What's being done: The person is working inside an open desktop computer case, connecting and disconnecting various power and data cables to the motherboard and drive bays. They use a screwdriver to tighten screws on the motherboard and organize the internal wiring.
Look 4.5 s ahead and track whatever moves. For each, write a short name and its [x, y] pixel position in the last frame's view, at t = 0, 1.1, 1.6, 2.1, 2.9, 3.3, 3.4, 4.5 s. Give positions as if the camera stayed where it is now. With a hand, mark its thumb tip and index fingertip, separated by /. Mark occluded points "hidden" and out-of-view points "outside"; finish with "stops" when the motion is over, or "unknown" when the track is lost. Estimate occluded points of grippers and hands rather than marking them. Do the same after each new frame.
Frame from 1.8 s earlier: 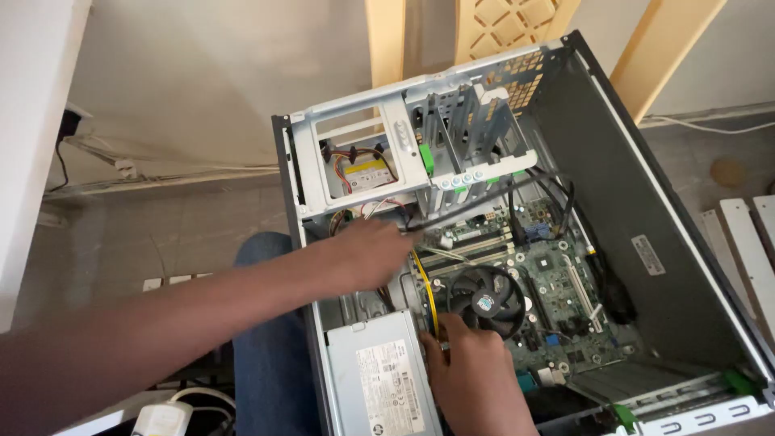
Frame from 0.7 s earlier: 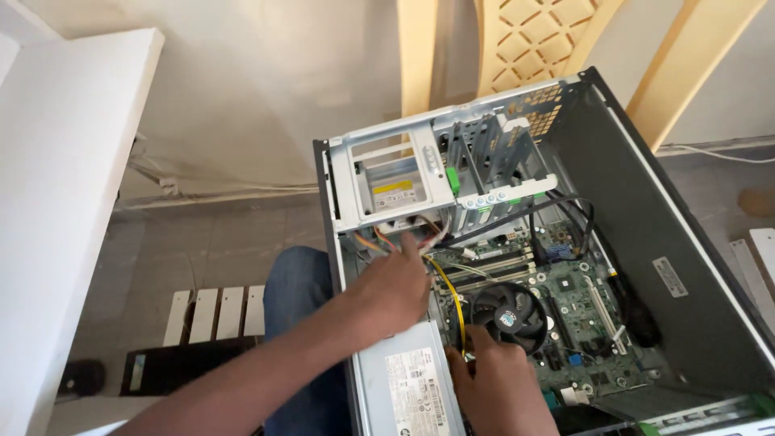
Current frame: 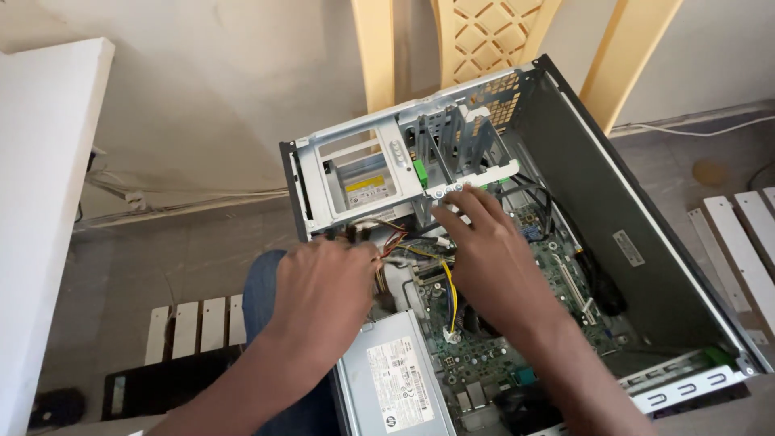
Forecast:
multicolored SATA power cable: [387, 246] [514, 163] [541, 217] [567, 165] [568, 141] [568, 133] [582, 137] [563, 128]
left hand: [359, 275]/[350, 283] [477, 179]/[478, 162] [553, 205]/[602, 190] [601, 126]/[627, 132] [566, 141]/[578, 122] [543, 109]/[555, 103] [580, 134]/[568, 135] [609, 49]/[600, 97]
right hand: [464, 236]/[433, 210] [529, 205]/[524, 212] [507, 271]/[508, 267] [551, 213]/[547, 205] [575, 172]/[562, 174] [607, 168]/[599, 165] [608, 167]/[605, 176] [570, 218]/[563, 244]

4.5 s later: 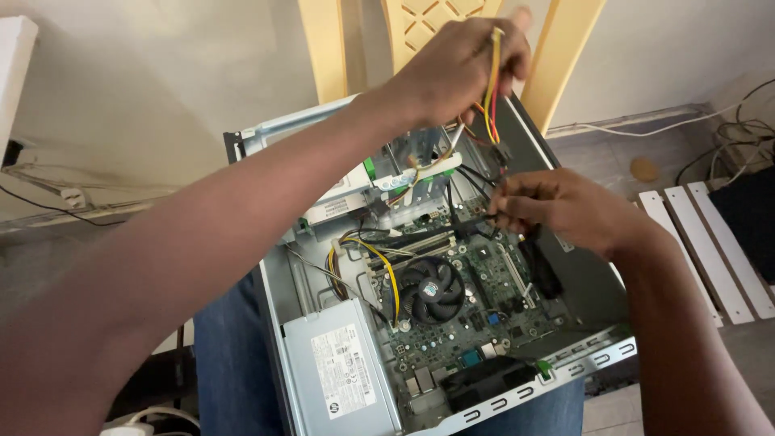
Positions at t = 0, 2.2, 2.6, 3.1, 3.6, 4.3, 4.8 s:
multicolored SATA power cable: [490, 115] [572, 100] [561, 92] [585, 170] [566, 263] [507, 224] [503, 238]
left hand: [519, 39]/[517, 85] outside [522, 140]/[527, 141] [499, 168]/[498, 165] [500, 159]/[493, 156] [465, 141]/[498, 137] [514, 199]/[527, 186]
right hand: [500, 201]/[495, 226] [552, 57]/[538, 78] [544, 139]/[575, 127] [732, 186]/[706, 169] [678, 305]/[672, 303] [579, 298]/[552, 271] [556, 277]/[565, 283]

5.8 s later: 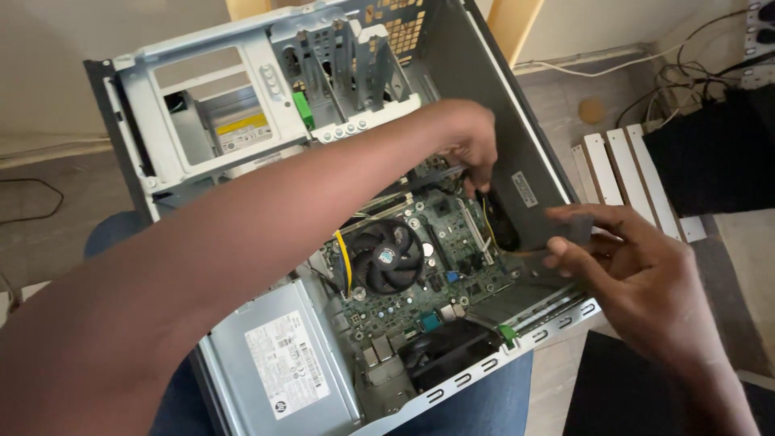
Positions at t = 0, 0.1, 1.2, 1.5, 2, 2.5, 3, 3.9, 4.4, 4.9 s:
multicolored SATA power cable: [488, 224] [488, 224] [499, 226] [501, 224] [483, 215] [488, 204] [484, 204] [486, 207] [478, 206] [492, 215]
left hand: [482, 192]/[473, 194] [477, 198]/[468, 195] [462, 139]/[485, 143] [305, 137]/[313, 139] [315, 193]/[339, 195] [386, 186]/[345, 215] [354, 192]/[353, 199] [311, 223]/[327, 213] [248, 221]/[284, 189] [295, 215]/[338, 183]
right hand: [553, 249]/[553, 214] [552, 250]/[551, 223] [544, 260]/[542, 235] [530, 269]/[526, 247] [481, 152]/[480, 152] [432, 136]/[429, 141] [406, 146]/[411, 137] [419, 144]/[421, 142] [483, 157]/[459, 136] [542, 231]/[550, 202]

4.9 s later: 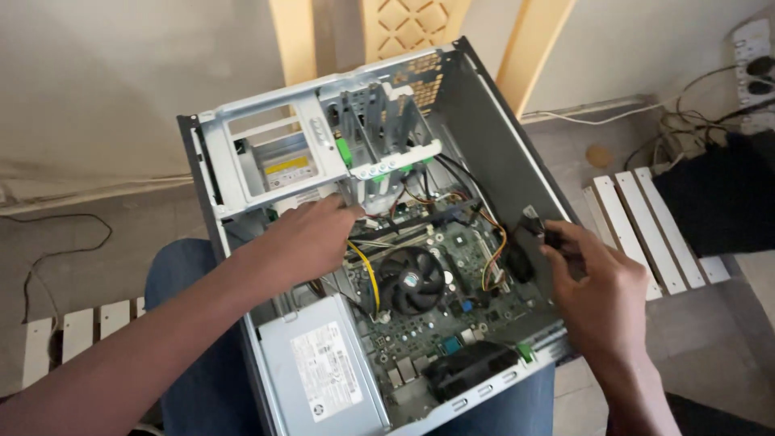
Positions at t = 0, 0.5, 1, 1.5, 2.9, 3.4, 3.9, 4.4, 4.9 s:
multicolored SATA power cable: [499, 239] [501, 260] [498, 245] [493, 232] [510, 182] [501, 160] [496, 166] [468, 152] [420, 171]
flat black data cable: [418, 223] [418, 223] [418, 223] [418, 223] [418, 223] [418, 223] [418, 223] [424, 220] [413, 202]
left hand: [327, 238]/[363, 212] [466, 311]/[477, 308] [469, 293]/[485, 280] [477, 255]/[476, 246] [366, 215]/[370, 215] [395, 220]/[418, 179] [405, 201]/[413, 204] [360, 211]/[354, 218] [337, 238]/[343, 234]
right hand: [544, 252]/[549, 225] [553, 257]/[565, 226] [560, 254]/[579, 226] [551, 261]/[567, 233] [508, 249]/[508, 242] [486, 220]/[492, 209] [500, 242]/[511, 232] [481, 205]/[476, 197] [442, 195]/[438, 181]

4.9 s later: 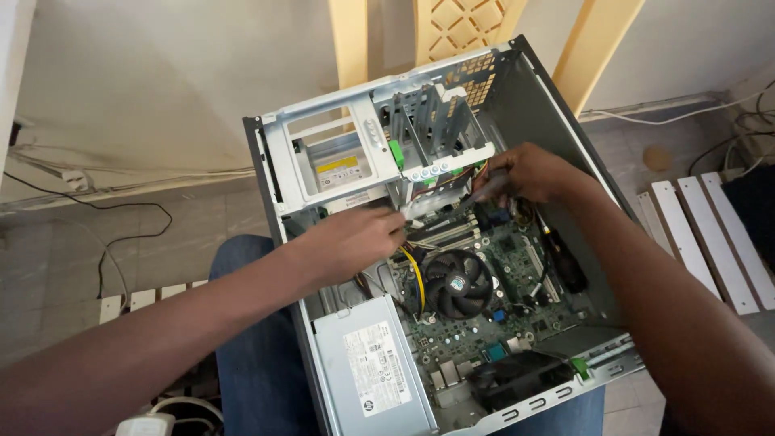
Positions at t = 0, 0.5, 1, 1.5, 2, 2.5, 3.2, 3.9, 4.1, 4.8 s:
multicolored SATA power cable: [466, 176] [466, 183] [457, 192] [445, 194] [440, 191] [439, 191] [434, 194] [436, 194] [436, 196] [499, 180]
flat black data cable: [460, 208] [480, 228] [482, 251] stops
left hand: [382, 240]/[388, 237] [417, 230]/[419, 234] [434, 243]/[418, 234] [438, 241]/[426, 226] [439, 221]/[433, 221] [439, 209]/[435, 215] [433, 210]/[440, 215] [429, 210]/[432, 210] [429, 220]/[430, 221] [443, 212]/[445, 216]
right hand: [487, 201]/[484, 186] [462, 204]/[464, 188] [459, 205]/[465, 198] [453, 206]/[455, 198] [448, 207]/[444, 200] [447, 205]/[449, 208] [445, 205]/[453, 208] [449, 210]/[446, 204] [451, 211]/[445, 206] [562, 187]/[564, 165]

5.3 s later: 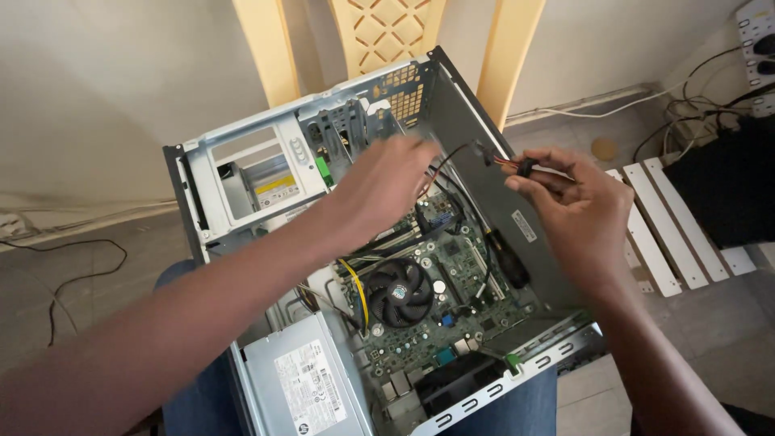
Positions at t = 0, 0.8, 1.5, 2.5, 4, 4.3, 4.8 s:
multicolored SATA power cable: [466, 150] [458, 148] [447, 197] [412, 188] [428, 182] [432, 190] [437, 193]
left hand: [402, 165]/[436, 158] [431, 143]/[434, 155] [429, 204]/[418, 206] [390, 235]/[387, 230] [392, 224]/[389, 224] [401, 226]/[398, 231] [408, 208]/[412, 203]
right hand: [508, 185]/[525, 158] [492, 202]/[483, 183] [469, 208]/[457, 195] [422, 183]/[420, 179] [445, 186]/[456, 187] [456, 200]/[467, 198] [470, 199]/[465, 177]

